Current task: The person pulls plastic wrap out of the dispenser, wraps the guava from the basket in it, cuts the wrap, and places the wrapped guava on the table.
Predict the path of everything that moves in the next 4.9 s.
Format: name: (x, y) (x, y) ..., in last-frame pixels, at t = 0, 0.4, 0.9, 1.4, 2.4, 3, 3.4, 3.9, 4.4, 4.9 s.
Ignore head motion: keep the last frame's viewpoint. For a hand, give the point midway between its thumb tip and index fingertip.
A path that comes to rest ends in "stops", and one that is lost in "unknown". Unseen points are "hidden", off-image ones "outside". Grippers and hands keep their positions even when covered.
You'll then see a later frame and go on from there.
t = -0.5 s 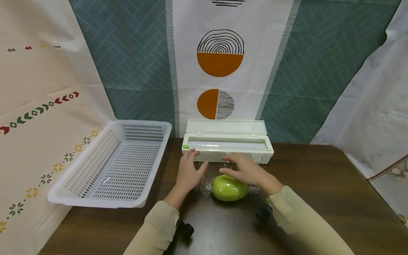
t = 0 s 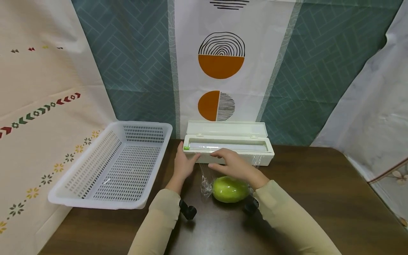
right hand: (208, 160) (196, 151) (189, 147) (186, 149) (189, 150) (191, 149) (191, 149) (191, 150) (193, 149) (195, 149)

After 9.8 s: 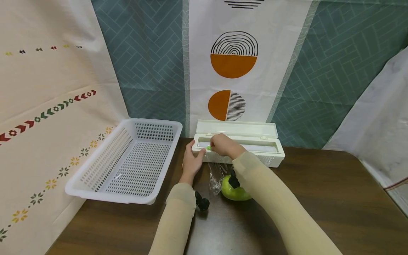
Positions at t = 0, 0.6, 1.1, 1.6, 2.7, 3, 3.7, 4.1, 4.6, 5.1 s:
small green slide cutter: (209, 148) (210, 148) (212, 148) (213, 148) (215, 149) (216, 149) (217, 149) stops
right hand: (209, 150) (211, 150) (213, 150) (214, 150) (216, 150) (216, 150) (217, 150) stops

